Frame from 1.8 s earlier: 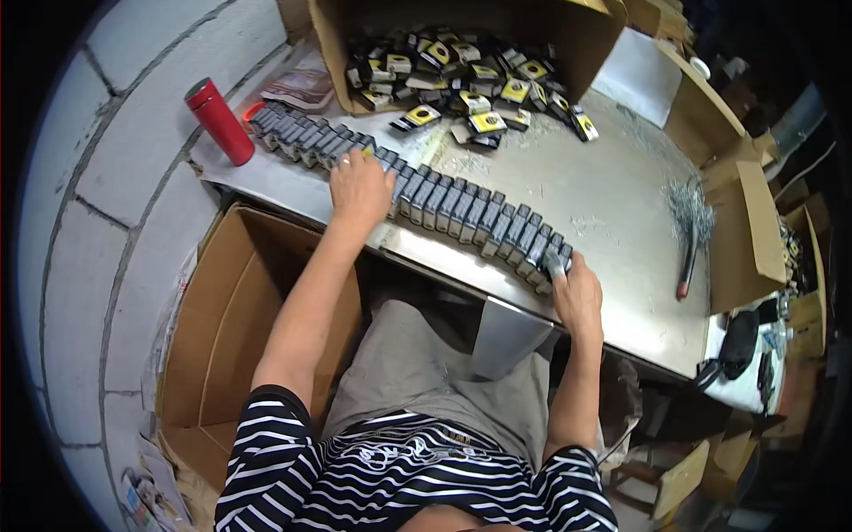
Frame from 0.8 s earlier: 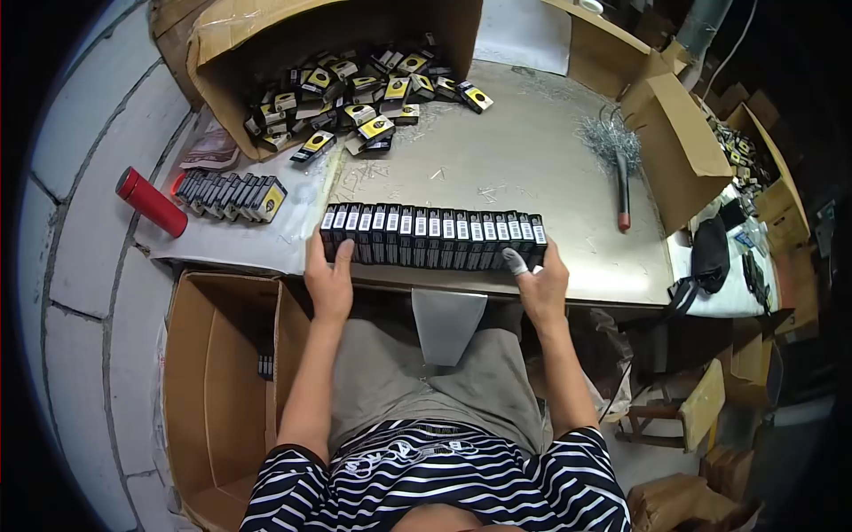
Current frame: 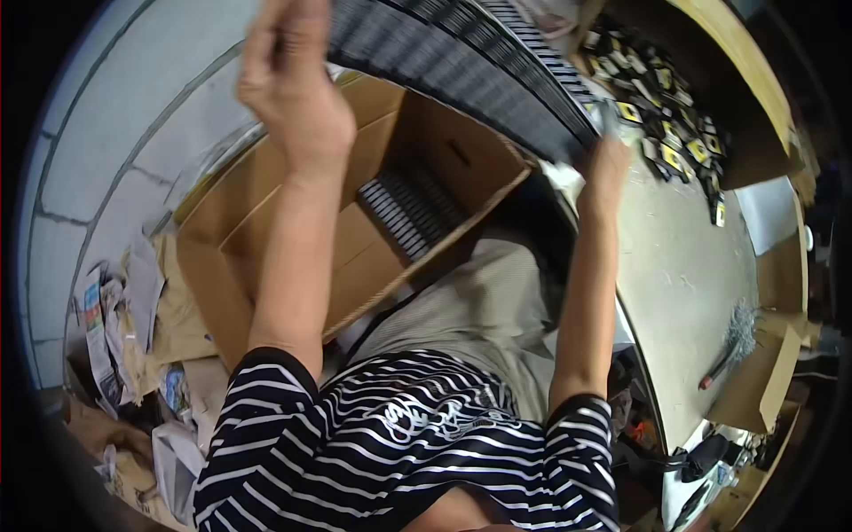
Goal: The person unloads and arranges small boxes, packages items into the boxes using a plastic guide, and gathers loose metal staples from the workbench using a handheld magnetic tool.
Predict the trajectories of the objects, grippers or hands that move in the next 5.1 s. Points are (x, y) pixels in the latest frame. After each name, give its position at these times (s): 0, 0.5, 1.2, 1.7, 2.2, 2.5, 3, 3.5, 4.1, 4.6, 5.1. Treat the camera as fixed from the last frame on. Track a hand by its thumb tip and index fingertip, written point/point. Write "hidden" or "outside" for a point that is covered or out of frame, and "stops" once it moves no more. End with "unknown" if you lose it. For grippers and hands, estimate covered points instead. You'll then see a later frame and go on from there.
long row of small black boxes: (466, 66) (319, 197) (353, 218) (350, 217) (353, 222) (353, 223) (355, 222) (371, 219) (387, 221) stops
pair of black and yellow boxes: (605, 311) (508, 300) (414, 288) (408, 287) (414, 294) (415, 239) (481, 199) (480, 189) (466, 181) (582, 112) (586, 118)
left hand: (302, 5)/outside (310, 174)/(283, 162) (348, 202)/(338, 216) (392, 273)/(393, 276) (393, 275)/(390, 274) (398, 283)/(392, 277) (367, 237)/(378, 246) (337, 198)/(343, 209) (383, 246)/(387, 265) (381, 235)/(382, 240) (641, 194)/(640, 166)
right hand: (600, 110)/(590, 139) (384, 240)/(380, 246) (403, 262)/(400, 267) (392, 273)/(405, 272) (409, 271)/(415, 275) (400, 220)/(410, 219) (465, 199)/(471, 167) (466, 186)/(483, 160) (477, 190)/(496, 157) (597, 134)/(641, 118) (690, 254)/(696, 236)

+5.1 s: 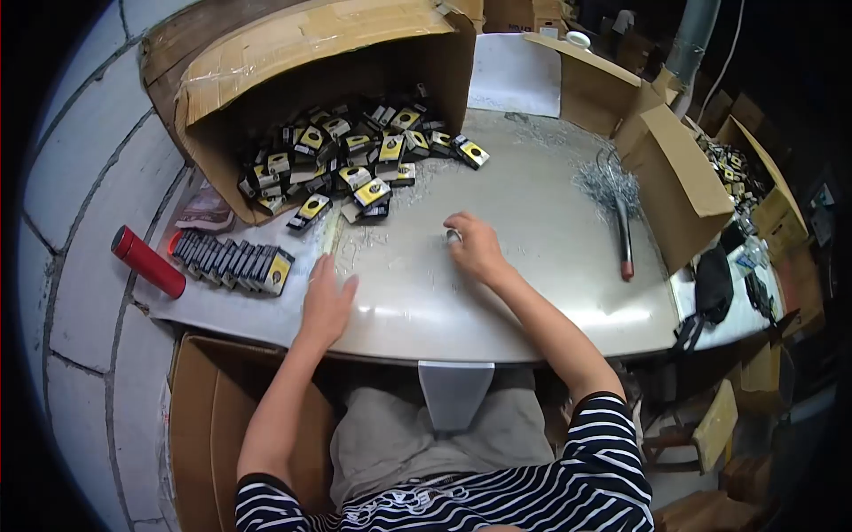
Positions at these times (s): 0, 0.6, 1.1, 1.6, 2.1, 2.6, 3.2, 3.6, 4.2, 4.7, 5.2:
small black and yellow box: (310, 210) (315, 203) (397, 382) (446, 440) (444, 449) (448, 459) (441, 453) (457, 414) (423, 394) (416, 404) (410, 403)
small bunch of loose metal staples: hidden (450, 258) (454, 310) (443, 335) (442, 421) hidden hidden hidden hidden hidden hidden
left hand: (348, 279)/(330, 257) (326, 220)/(302, 202) (360, 378)/(391, 359) (451, 435)/(450, 430) (450, 442)/(450, 432) (451, 467)/(455, 451) (437, 458)/(448, 433) (429, 439)/(415, 405) (442, 417)/(421, 384) (430, 414)/(391, 360) (437, 414)/(400, 366)
right hand: (456, 242)/(444, 223) (472, 245)/(444, 218) (477, 314)/(462, 286) (445, 331)/(439, 314) (484, 407)/(451, 382) (475, 439)/(456, 422) (452, 456)/(443, 451) (483, 405)/(471, 389) (449, 366)/(411, 350) (427, 396)/(418, 386) (421, 390)/(424, 352)

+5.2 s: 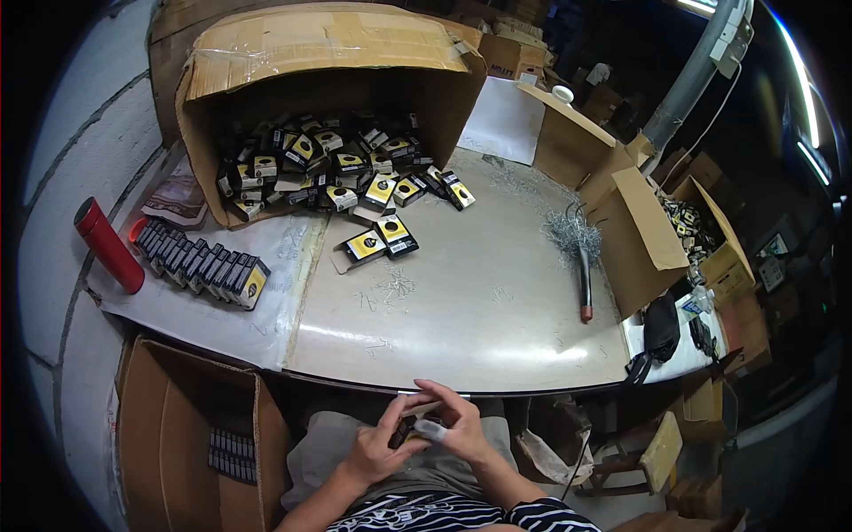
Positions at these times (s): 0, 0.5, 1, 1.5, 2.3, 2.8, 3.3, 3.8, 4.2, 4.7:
small black and yellow box: (410, 431) (423, 448) (432, 464) (413, 463) (428, 438) (421, 422) (417, 434) (277, 281) stops
hand rake tool with red-tipped handle: (583, 273) (583, 273) (583, 273) (583, 273) (583, 273) (583, 273) (583, 273) (580, 265) (524, 295) (514, 281)
tangled clump of metal staples: (572, 234) (572, 234) (572, 234) (572, 234) (572, 234) (572, 234) (572, 234) (575, 234) (505, 251) (469, 241)
left hand: (427, 440)/(397, 394) (441, 468)/(433, 443) (453, 484)/(436, 446) (443, 470)/(431, 434) (461, 425)/(461, 399) (468, 422)/(451, 378) (459, 446)/(448, 415) (372, 309)/(368, 275) (335, 436)/(324, 424) (328, 437)/(319, 423)
right hand: (419, 418)/(418, 382) (435, 440)/(410, 416) (455, 428)/(436, 412) (453, 449)/(440, 436) (469, 424)/(463, 407) (463, 409)/(462, 389) (463, 435)/(453, 421) (575, 292)/(586, 281) (527, 334)/(528, 313) (528, 314)/(519, 295)

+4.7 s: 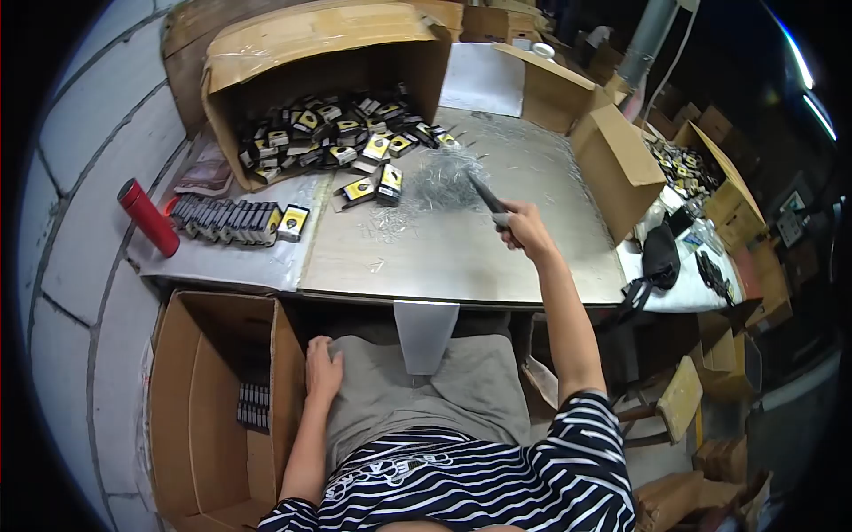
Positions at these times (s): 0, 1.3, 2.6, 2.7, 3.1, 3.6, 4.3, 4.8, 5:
hand rake tool with red-tipped handle: (485, 194) (526, 251) (511, 182) (523, 183) (529, 197) (555, 202) (582, 162) (556, 135) (529, 128)
tangled clump of metal staples: (450, 173) (486, 209) (514, 144) (522, 144) (518, 178) (527, 193) (561, 142) (540, 117) (502, 105)
left hand: (337, 353)/(329, 341) (451, 199)/(454, 178) (347, 237)/(340, 219) stops
right hand: (496, 218)/(490, 206) (540, 291)/(528, 280) (506, 190)/(503, 203) (520, 179)/(511, 193) (534, 194)/(530, 197) (568, 210)/(566, 207) (596, 164)/(586, 154) (577, 149)/(570, 139) (553, 146)/(543, 132)

